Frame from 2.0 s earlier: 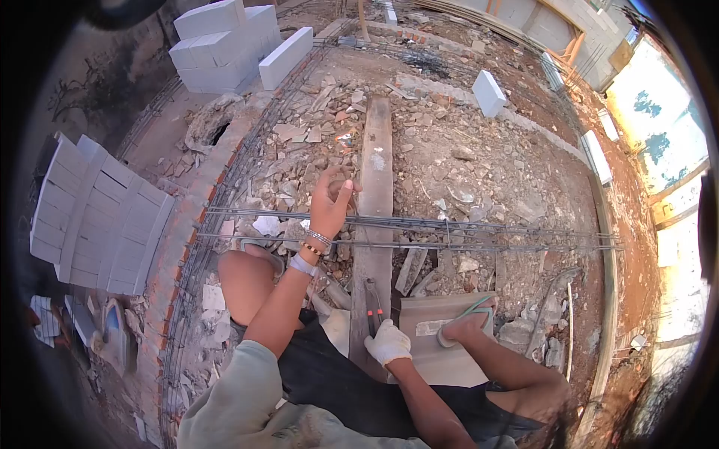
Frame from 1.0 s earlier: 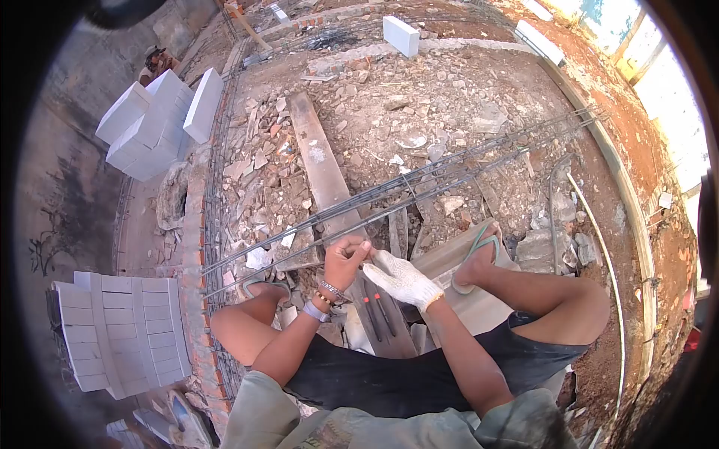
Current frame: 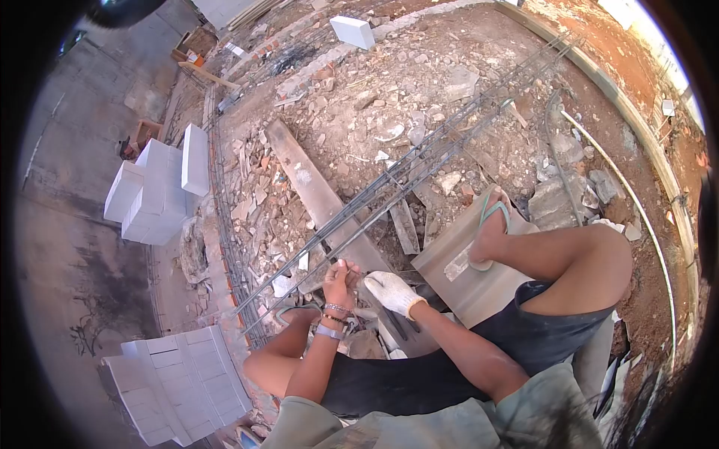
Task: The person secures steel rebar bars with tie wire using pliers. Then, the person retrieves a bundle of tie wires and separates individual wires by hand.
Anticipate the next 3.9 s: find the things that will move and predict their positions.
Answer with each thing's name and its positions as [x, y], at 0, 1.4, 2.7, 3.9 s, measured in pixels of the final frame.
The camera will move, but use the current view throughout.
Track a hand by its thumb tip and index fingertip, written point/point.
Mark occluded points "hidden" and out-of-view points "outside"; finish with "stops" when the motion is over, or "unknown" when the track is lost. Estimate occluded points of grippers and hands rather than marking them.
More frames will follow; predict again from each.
single thin tie wire: [362, 275] [387, 212] stops
left hand: [339, 261]/[342, 262] [382, 205]/[378, 206] [390, 218]/[385, 211] [393, 214]/[387, 224]
right hand: [366, 279]/[366, 280] [400, 223]/[394, 217] [398, 218]/[392, 216] [388, 215]/[390, 217]

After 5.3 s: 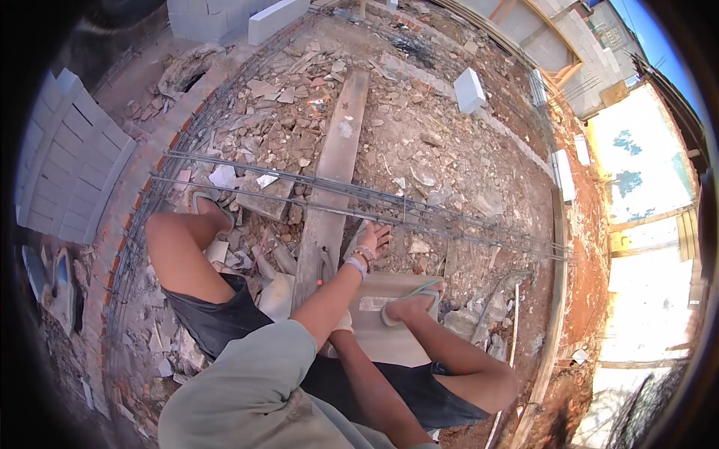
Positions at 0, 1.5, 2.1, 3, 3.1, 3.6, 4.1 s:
pliers with dark, orange-banded handles: [326, 281] [374, 257] [371, 250] [379, 255] [379, 254] [378, 253] [390, 252]
left hand: [366, 219]/[384, 225] [359, 227]/[365, 238] [359, 229]/[362, 240] [388, 239]/[367, 237] [394, 234]/[377, 245] [388, 230]/[383, 240] [399, 234]/[398, 245]
right hand: [312, 312]/[323, 290] [364, 278]/[368, 270] [363, 270]/[366, 265] [369, 263]/[379, 263] [364, 266]/[376, 263] [367, 265]/[357, 266] [387, 270]/[393, 270]

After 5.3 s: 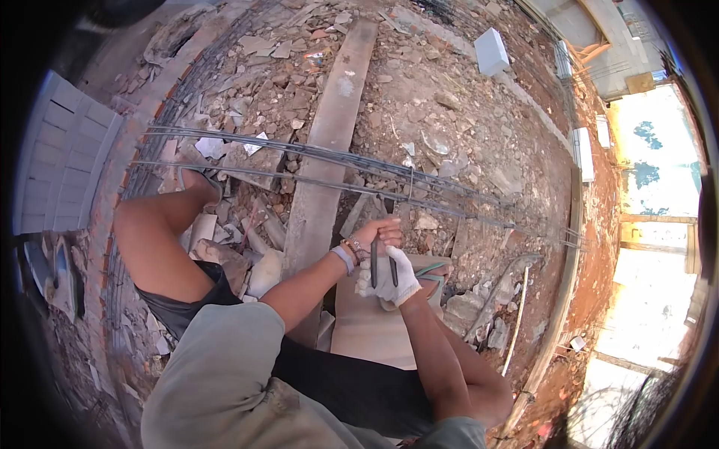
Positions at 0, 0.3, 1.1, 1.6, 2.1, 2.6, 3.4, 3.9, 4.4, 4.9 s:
pliers with dark, orange-banded handles: [382, 240] [387, 232] [382, 251] [381, 236] [376, 241] [372, 246] [361, 251] [303, 250] [314, 253] [314, 274]
bundle of thin tie wires: hidden hidden hidden hidden hidden hidden [336, 222] [288, 225] [277, 233] [298, 226]
left hand: [396, 219]/[384, 226] [389, 210]/[393, 225] [396, 220]/[386, 230] [394, 221]/[385, 231] [386, 218]/[385, 231] [376, 202]/[373, 220] [350, 217]/[355, 233] [296, 221]/[291, 230] [275, 216]/[277, 231] [295, 209]/[306, 214]
right hand: [386, 250]/[370, 260] [378, 266]/[379, 270] [380, 261]/[366, 267] [362, 257]/[362, 264] [367, 255]/[370, 262] [359, 253]/[350, 267] [346, 269]/[361, 257] [296, 273]/[297, 269] [311, 276]/[323, 252] [315, 254]/[322, 244]

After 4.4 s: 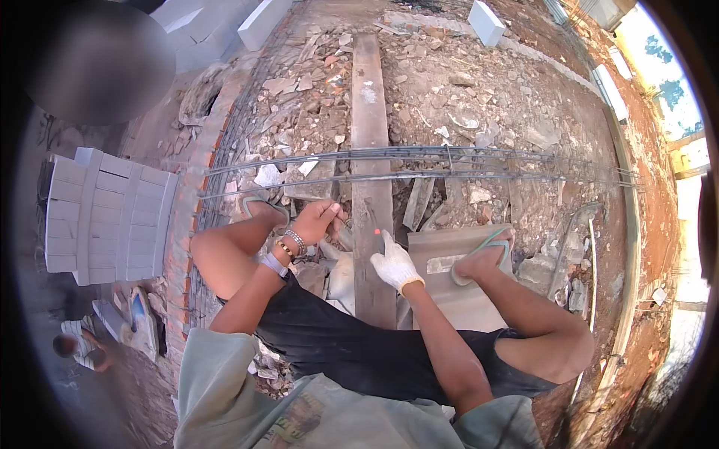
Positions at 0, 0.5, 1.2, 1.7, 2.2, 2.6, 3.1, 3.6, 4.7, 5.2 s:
pliers with dark, orange-banded handles: [376, 232] [377, 249] stops
bundle of thin tie wires: [340, 220] [357, 211] [372, 218] [377, 212] [381, 216] [376, 214] [373, 218] [377, 225] [375, 222] [365, 206]
single thin tie wire: hidden hidden hidden hidden hidden hidden hidden hidden [378, 225] [388, 205]
left hand: [336, 205]/[341, 219] [352, 196]/[362, 201] [373, 204]/[386, 208] [379, 205]/[384, 203] [381, 204]/[384, 205] [379, 201]/[383, 203] [382, 206]/[380, 208] [374, 219]/[389, 209] [371, 214]/[387, 207] [371, 207]/[372, 194]
right hand: [379, 255]/[386, 232] [377, 231]/[382, 222] [372, 226]/[367, 227] [378, 222]/[371, 231] [383, 225]/[379, 233] [384, 225]/[376, 233] [381, 232]/[375, 238] [383, 225]/[378, 233] [383, 226]/[374, 232] [397, 200]/[392, 204]

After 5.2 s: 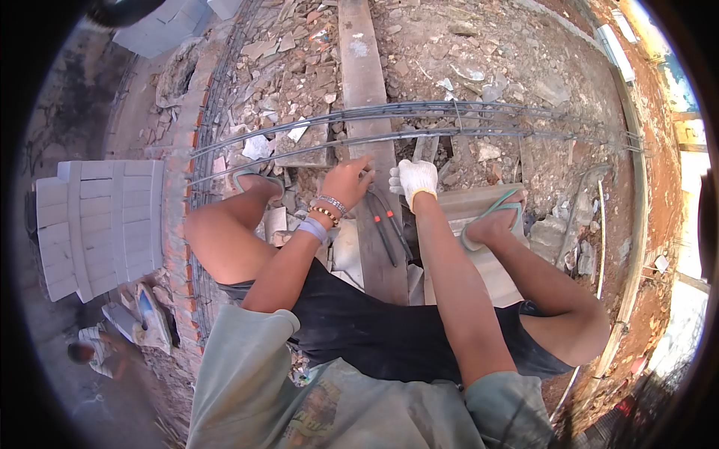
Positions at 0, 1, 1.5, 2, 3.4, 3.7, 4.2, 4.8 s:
single thin tie wire: [392, 171] [367, 143] [373, 141] stops
left hand: [373, 175]/[373, 160] [356, 141]/[352, 146] [372, 129]/[371, 141] [375, 132]/[368, 138] [374, 132]/[367, 143] [374, 139]/[366, 146] [378, 144]/[359, 151] [374, 141]/[373, 146]
right hand: [401, 165]/[396, 169] [378, 147]/[373, 149] [375, 151]/[369, 153] [374, 149]/[369, 154] [374, 147]/[367, 151] [374, 147]/[366, 154] [376, 149]/[371, 157] [373, 149]/[371, 152]

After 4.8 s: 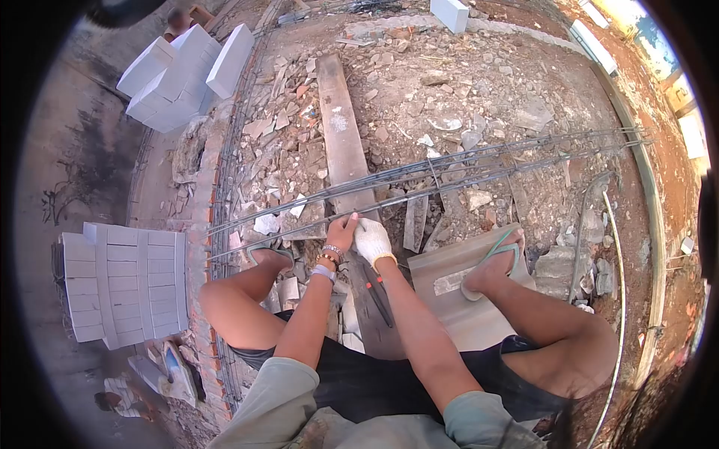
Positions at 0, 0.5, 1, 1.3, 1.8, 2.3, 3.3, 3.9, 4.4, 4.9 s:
pliers with dark, orange-banded handles: [374, 282] [374, 282] [374, 282] [374, 284] [396, 267] [377, 248] [368, 250] [369, 250] [374, 251] [378, 258]
left hand: [356, 214]/[358, 218] [353, 212]/[353, 222] [352, 210]/[356, 219] [352, 211]/[357, 219] [350, 221]/[352, 227] [354, 222]/[354, 227] [349, 224]/[347, 229] [355, 222]/[361, 235] [355, 226]/[349, 227] [356, 227]/[357, 227]
right hand: [356, 222]/[357, 224] [359, 235]/[361, 236] [379, 305]/[387, 275] [389, 298]/[392, 275] [398, 287]/[395, 271] [380, 269]/[377, 255] [373, 276]/[372, 260] [374, 273]/[372, 259] [378, 274]/[376, 260] [380, 280]/[385, 261]

